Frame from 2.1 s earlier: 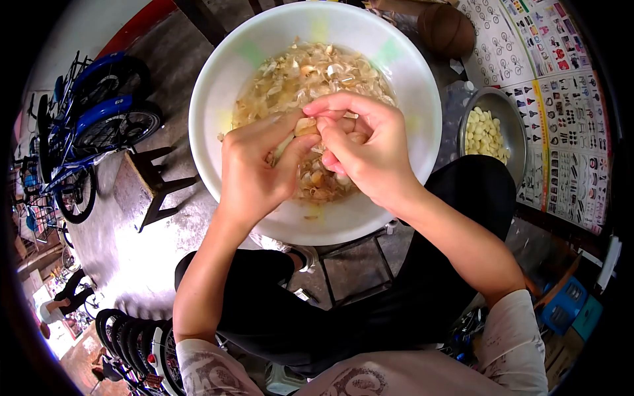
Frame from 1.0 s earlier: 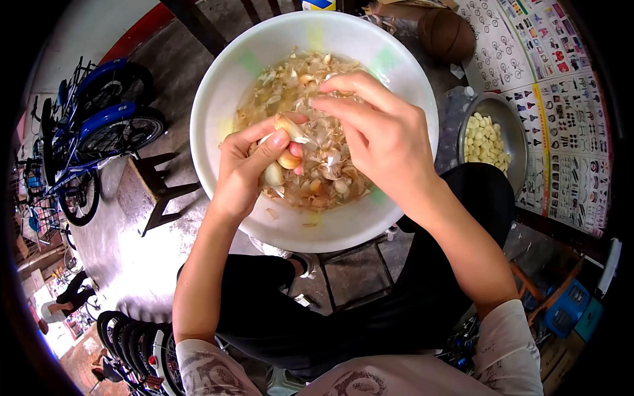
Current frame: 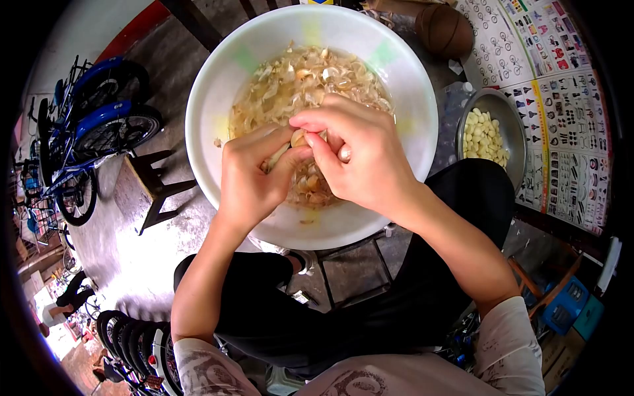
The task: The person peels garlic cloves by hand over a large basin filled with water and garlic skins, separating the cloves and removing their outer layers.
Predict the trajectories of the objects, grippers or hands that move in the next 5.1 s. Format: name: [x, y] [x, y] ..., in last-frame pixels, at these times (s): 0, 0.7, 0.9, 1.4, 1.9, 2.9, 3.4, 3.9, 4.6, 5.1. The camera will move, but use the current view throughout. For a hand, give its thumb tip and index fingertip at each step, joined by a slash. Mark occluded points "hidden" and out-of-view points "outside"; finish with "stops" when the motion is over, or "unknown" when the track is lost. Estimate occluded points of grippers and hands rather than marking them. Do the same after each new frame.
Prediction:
handful of garlic cloves: [294, 143] [304, 158] [310, 154] [311, 143] [323, 148] [302, 133] [307, 138] [283, 129] [292, 130] [252, 144]
left hand: [303, 151]/[301, 130] [316, 175]/[322, 152] [318, 168]/[323, 148] [312, 150]/[316, 130] [307, 149]/[309, 134] [301, 141]/[302, 125] [299, 140]/[302, 119] [292, 136]/[291, 125] [295, 143]/[293, 127] [246, 124]/[261, 122]
right hand: [314, 135]/[305, 125] [321, 161]/[302, 142] [321, 164]/[303, 137] [328, 149]/[319, 132] [331, 143]/[316, 136] [314, 130]/[306, 127] [320, 137]/[307, 131] [305, 130]/[304, 118] [311, 129]/[317, 123] [312, 110]/[305, 97]

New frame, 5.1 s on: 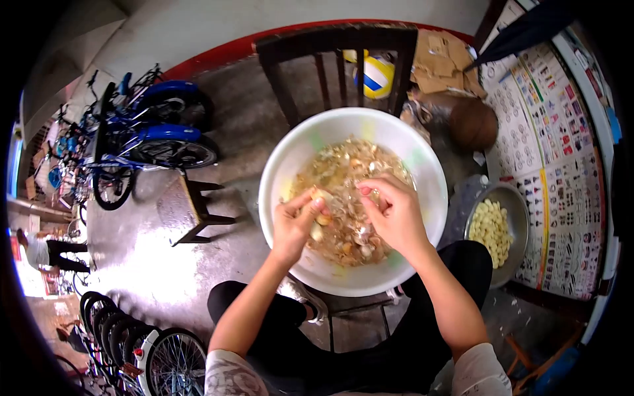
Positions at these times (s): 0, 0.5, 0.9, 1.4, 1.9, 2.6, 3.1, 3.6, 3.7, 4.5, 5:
handful of garlic cloves: [319, 212] [332, 207] [330, 211] [333, 211] [332, 214] [316, 203] [308, 204] [303, 202] [300, 202] [311, 206] [322, 212]
left hand: [319, 198]/[327, 198] [338, 213]/[338, 206] [335, 217]/[329, 204] [338, 219]/[330, 204] [337, 222]/[337, 210] [308, 186]/[317, 202] [300, 185]/[309, 199] [292, 185]/[308, 195] [287, 183]/[305, 191] [299, 187]/[314, 177] [310, 195]/[327, 186]
right hand: [365, 200]/[363, 192] [348, 208]/[345, 200] [342, 213]/[341, 205] [346, 210]/[341, 199] [346, 209]/[340, 205] [333, 215]/[335, 198] [323, 235]/[319, 219] [333, 221]/[332, 224] [339, 213]/[336, 217] [337, 221]/[341, 202] [334, 223]/[339, 204]

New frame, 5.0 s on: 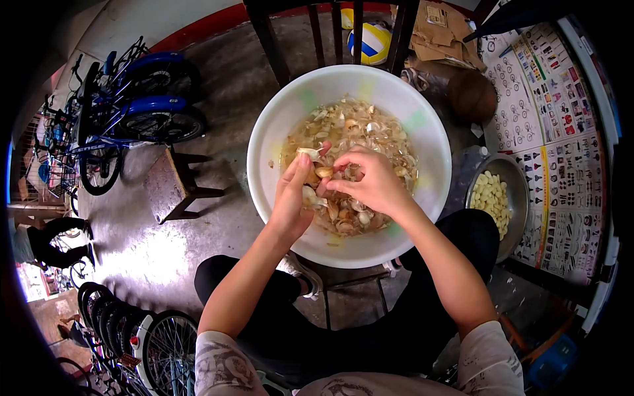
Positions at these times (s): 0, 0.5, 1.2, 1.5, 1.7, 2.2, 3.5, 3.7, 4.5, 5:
handful of garlic cloves: [316, 173] [321, 176] [321, 179] [316, 176] [315, 176] [314, 175] [315, 143] [310, 138] [323, 149] [318, 154]
left hand: [303, 155]/[322, 145] [308, 158]/[326, 149] [307, 155]/[326, 150] [304, 154]/[325, 152] [303, 153]/[323, 151] [305, 153]/[324, 154] [323, 144]/[323, 141] [311, 134]/[319, 143] [328, 156]/[327, 141] [322, 159]/[319, 144]
right hand: [330, 186]/[335, 165] [333, 192]/[332, 173] [345, 175]/[346, 164] [352, 161]/[353, 153] [365, 146]/[359, 143] [357, 151]/[354, 152] [335, 134]/[331, 139] [353, 119]/[335, 130] [338, 136]/[331, 141] [333, 152]/[328, 147]

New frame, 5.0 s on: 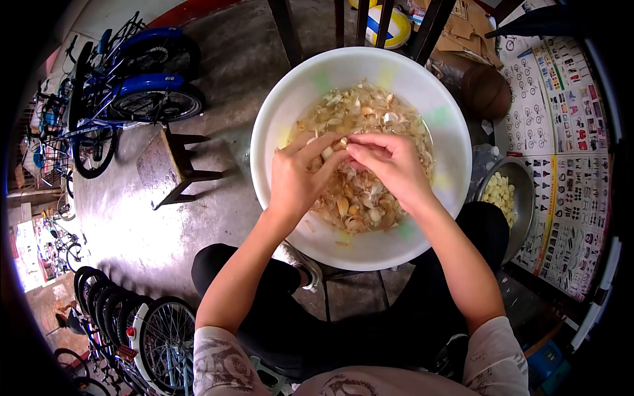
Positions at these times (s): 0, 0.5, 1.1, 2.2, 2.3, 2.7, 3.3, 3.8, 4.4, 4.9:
handful of garlic cloves: [335, 148] [331, 159] [330, 170] [327, 175] [326, 176] [323, 172] [323, 165] [336, 166] [330, 163] [330, 164]
left hand: [339, 153]/[336, 136] [340, 158]/[332, 144] [339, 170]/[333, 157] [340, 182]/[331, 167] [339, 181]/[332, 166] [339, 183]/[335, 167] [342, 174]/[334, 158] [346, 165]/[345, 150] [346, 169]/[339, 152] [347, 167]/[340, 150]
right hand: [353, 147]/[346, 140] [352, 152]/[345, 140] [357, 164]/[344, 149] [355, 171]/[349, 164] [355, 170]/[349, 163] [357, 162]/[351, 157] [356, 158]/[349, 150] [359, 155]/[350, 147] [364, 156]/[357, 146] [361, 157]/[357, 145]

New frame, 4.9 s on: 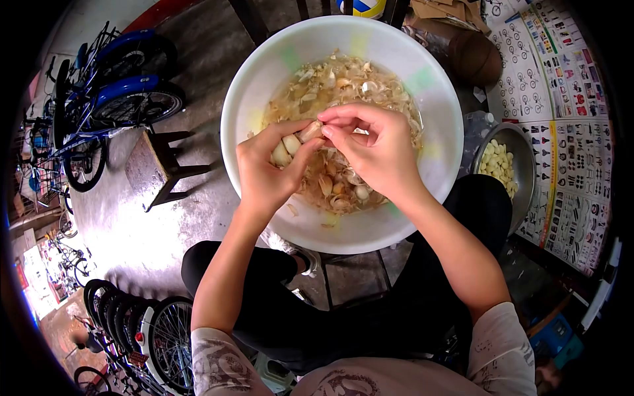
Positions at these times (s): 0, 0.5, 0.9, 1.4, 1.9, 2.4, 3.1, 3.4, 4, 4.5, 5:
handful of garlic cloves: [296, 141] [253, 127] [244, 116] [250, 117] [252, 117] [250, 113] [251, 114] [257, 114] [308, 154] hidden hidden
left hand: [317, 142]/[307, 124] [242, 106]/[256, 104] [235, 105]/[249, 101] [245, 110]/[259, 107] [247, 111]/[262, 108] [249, 110]/[262, 107] [261, 103]/[270, 104] [270, 106]/[276, 106] [320, 155]/[312, 149] [334, 166]/[325, 162] [330, 172]/[323, 167]
right hand: [329, 129]/[323, 116] [333, 131]/[329, 118] [339, 180]/[338, 158] [312, 196]/[321, 202] [309, 171]/[312, 171] [335, 168]/[344, 133] [359, 117]/[363, 112] [369, 103]/[364, 99] [234, 46]/[229, 51] [273, 87]/[276, 87] [281, 85]/[282, 98]

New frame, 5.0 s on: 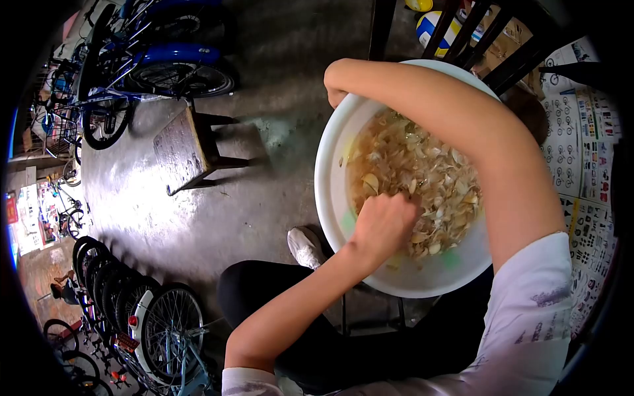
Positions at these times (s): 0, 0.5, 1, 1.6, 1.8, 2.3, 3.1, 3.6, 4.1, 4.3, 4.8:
handful of garlic cloves: hidden hidden [408, 186] [395, 176] [396, 182] [400, 187] [406, 198] [402, 199] [403, 193] [404, 194] [405, 188]
small dark peeler: hidden hidden [391, 93] [457, 179] [448, 178] [446, 186] [444, 196] [442, 200] [449, 196] stops
left hand: [409, 218]/[403, 212] [409, 218]/[404, 211] [424, 196]/[418, 184] [415, 184]/[405, 172] [417, 188]/[406, 177] [421, 192]/[414, 177] [421, 198]/[423, 183] [423, 201]/[418, 187] [423, 194]/[417, 179] [422, 195]/[418, 181] [429, 191]/[420, 176]
right hand: [363, 105]/[356, 117] [359, 103]/[349, 107] [401, 85]/[388, 93] [454, 187]/[449, 183] [454, 185]/[443, 182] [449, 181]/[435, 180] [447, 191]/[431, 181] [446, 196]/[431, 187] [453, 192]/[436, 183] stops

